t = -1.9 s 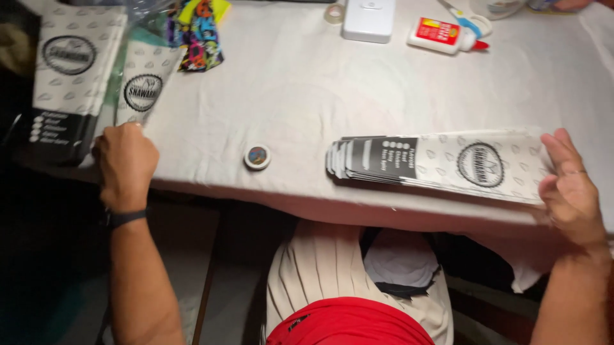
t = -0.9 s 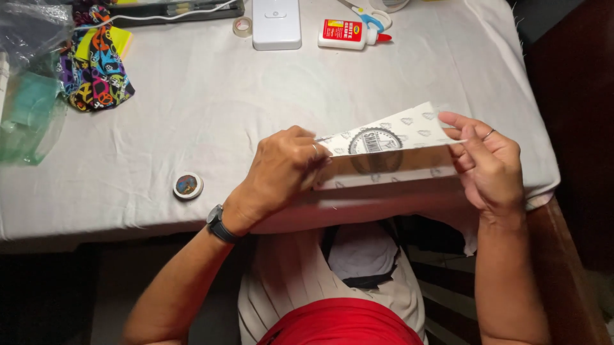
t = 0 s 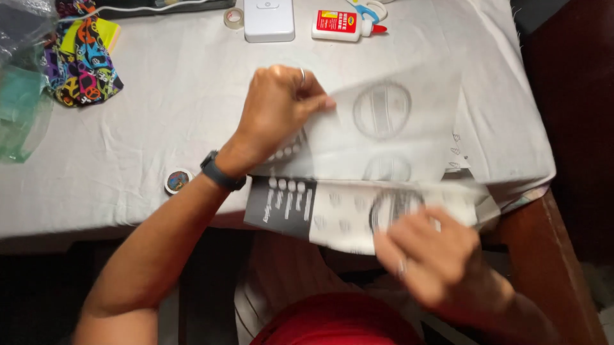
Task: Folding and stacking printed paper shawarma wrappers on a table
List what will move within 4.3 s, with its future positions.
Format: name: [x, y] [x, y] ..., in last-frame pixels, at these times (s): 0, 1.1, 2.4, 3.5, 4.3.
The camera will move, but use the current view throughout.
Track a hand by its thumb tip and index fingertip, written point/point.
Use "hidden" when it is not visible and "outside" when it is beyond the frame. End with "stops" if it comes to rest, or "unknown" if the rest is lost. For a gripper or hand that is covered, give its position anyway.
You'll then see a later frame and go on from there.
thin bundle of folded shawarma wrappers: [369, 217] [360, 216] [355, 333] [360, 232] [365, 304]
single shawarma wrapper: [369, 129] [361, 142] hidden hidden hidden
left hand: [337, 105]/[326, 102] [349, 219]/[340, 222] [346, 77]/[321, 86] [349, 218]/[343, 217] [324, 67]/[332, 83]
right hand: [390, 245]/[383, 239] [373, 215]/[379, 214] outside/[392, 344] [383, 216]/[368, 205] [382, 333]/[387, 325]

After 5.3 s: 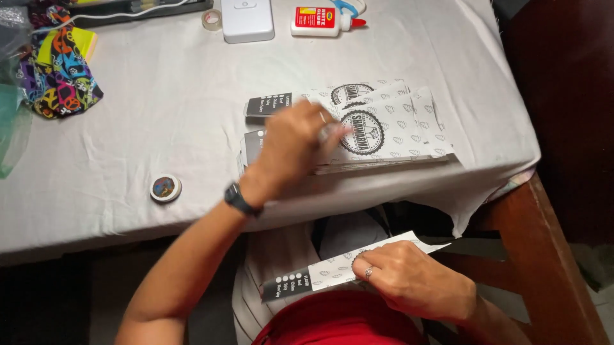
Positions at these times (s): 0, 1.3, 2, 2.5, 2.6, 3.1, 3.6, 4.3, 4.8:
thin bundle of folded shawarma wrappers: [345, 268] [343, 259] [353, 225] [348, 227] [345, 230] [347, 313] [351, 255] [350, 218] [348, 285]
single shawarma wrapper: hidden hidden hidden hidden hidden [351, 119] [349, 135] [346, 133] hidden
left hand: [351, 128]/[331, 127] [329, 124]/[324, 100] [332, 225]/[322, 227] [345, 215]/[337, 213] [344, 219]/[338, 214] [327, 57]/[302, 63] [350, 176]/[341, 139] [343, 222]/[338, 217] [338, 69]/[313, 85]
right hand: [377, 269]/[380, 280] [375, 256]/[367, 261] [383, 204]/[374, 211] [360, 213]/[362, 204] [361, 213]/[364, 206] [354, 336]/[364, 325] [376, 238]/[378, 248] [365, 213]/[360, 211] [355, 323]/[360, 313]

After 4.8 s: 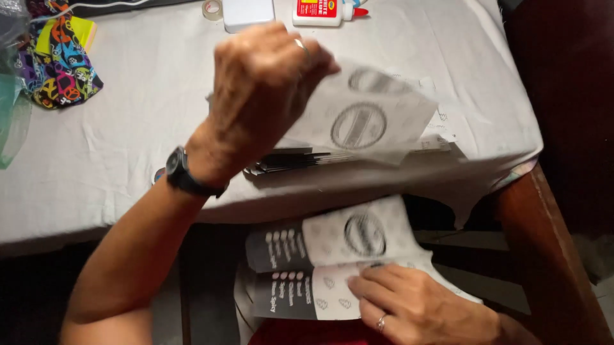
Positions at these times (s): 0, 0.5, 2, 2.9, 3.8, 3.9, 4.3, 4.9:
thin bundle of folded shawarma wrappers: [350, 273] [350, 254] [356, 274] [356, 215] [350, 299] [350, 279] [359, 229] [358, 212]
single shawarma wrapper: hidden hidden [367, 95] [347, 108] hidden hidden hidden hidden
single shawarma wrapper: hidden hidden hidden hidden [358, 99] [349, 105] [343, 109] [343, 109]
left hand: [341, 55]/[316, 71] [352, 142]/[312, 144] [353, 48]/[322, 63] [342, 206]/[343, 207] [351, 65]/[315, 78] [345, 95]/[321, 101] [363, 236]/[334, 230] [356, 219]/[336, 218]
right hand: [358, 310]/[363, 301] [374, 249]/[379, 263] [373, 298]/[376, 293] [373, 203]/[376, 201] [368, 291]/[378, 297] [367, 277]/[379, 288] [370, 226]/[389, 229] [367, 213]/[373, 203]

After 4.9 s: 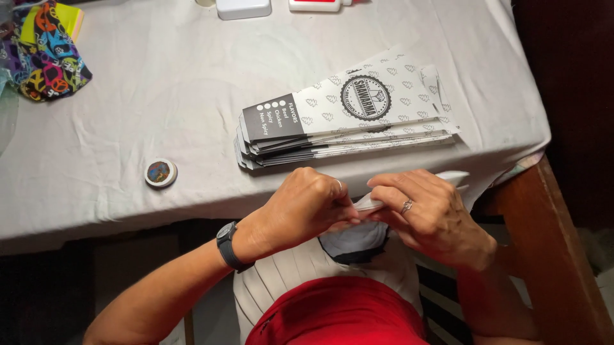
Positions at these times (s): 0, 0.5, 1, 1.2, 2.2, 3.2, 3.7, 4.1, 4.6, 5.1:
thin bundle of folded shawarma wrappers: [360, 209] [357, 235] [360, 290] [365, 254] [354, 246] [354, 226] [346, 256] [346, 272] [359, 314] [351, 208]
single shawarma wrapper: hidden [358, 177] [348, 81] [346, 97] hidden hidden hidden hidden hidden hidden
single shawarma wrapper: hidden hidden hidden hidden hidden hidden hidden [351, 223] [348, 85] [333, 97]
left hand: [357, 215]/[337, 214] [350, 171]/[345, 176] [339, 102]/[320, 101] [338, 107]/[308, 107] [325, 72]/[313, 84] [340, 230]/[334, 235] [337, 238]/[336, 237] [342, 232]/[330, 225] [323, 63]/[310, 76] [360, 203]/[344, 184]
right hand: [369, 211]/[375, 200] [379, 245]/[383, 235] [380, 287]/[383, 289] [391, 248]/[394, 264] [385, 233]/[385, 251] [376, 216]/[379, 224] [373, 238]/[362, 230] [377, 259]/[391, 259] [396, 304]/[400, 310] [375, 195]/[372, 198]

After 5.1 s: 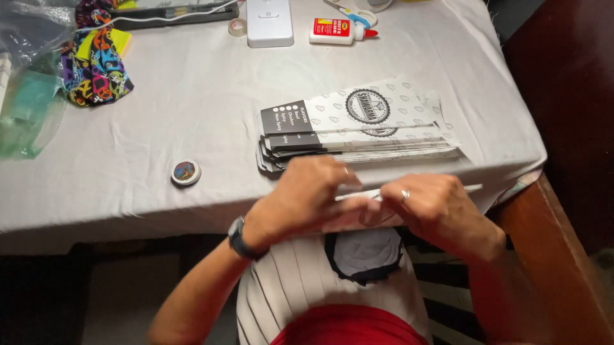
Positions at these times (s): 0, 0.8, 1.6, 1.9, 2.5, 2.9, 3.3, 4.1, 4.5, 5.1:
thick stack of shawarma wrappers: [357, 132] [357, 132] [357, 132] [355, 135] [354, 132] [353, 130] [351, 135] [339, 142] [332, 143] [343, 152]
thin bundle of folded shawarma wrappers: [363, 209] [348, 208] [478, 86] [400, 67] stops
single shawarma wrapper: hidden [353, 170] [350, 115] [347, 112] hidden hidden hidden hidden hidden hidden
left hand: [372, 205]/[356, 188] [352, 178]/[342, 174] [357, 129]/[315, 131] [352, 173]/[327, 99] [338, 175]/[331, 104] [334, 177]/[333, 93] [323, 173]/[327, 102] [308, 176]/[317, 106] [336, 146]/[323, 109] [308, 161]/[297, 130]
right hand: [386, 197]/[382, 202] [374, 190]/[393, 192] [577, 43]/[541, 37] [422, 59]/[408, 55] [374, 168]/[344, 90] [382, 177]/[341, 90] [387, 167]/[347, 100] [375, 173]/[337, 107] [348, 138]/[340, 95] [361, 151]/[371, 115]

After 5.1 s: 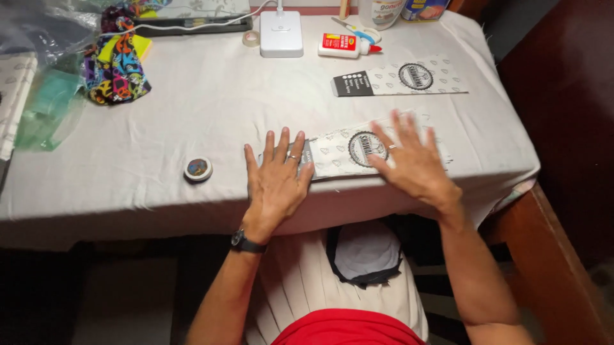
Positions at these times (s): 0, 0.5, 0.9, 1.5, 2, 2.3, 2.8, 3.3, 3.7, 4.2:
thick stack of shawarma wrappers: [347, 155] [344, 159] [342, 150] [352, 154] [354, 152] [356, 155] [272, 90] [228, 89] stops
thin bundle of folded shawarma wrappers: [399, 80] [399, 80] [399, 80] [399, 80] [399, 80] [399, 80] [399, 80] [397, 81] [357, 126] [351, 150]
left hand: [312, 164]/[302, 135] [285, 153]/[262, 131] [311, 144]/[293, 120] [323, 165]/[316, 138] [326, 165]/[311, 133] [328, 168]/[320, 134] [236, 106]/[240, 82] [204, 93]/[213, 55] [322, 143]/[331, 123] [317, 165]/[318, 167]
right hand: [363, 156]/[372, 124] [408, 147]/[433, 121] [390, 137]/[390, 111] [389, 148]/[401, 118] [399, 145]/[419, 114] [399, 148]/[421, 113] [429, 132]/[438, 106] [383, 96]/[380, 89] [354, 139]/[349, 138] [343, 165]/[337, 160]

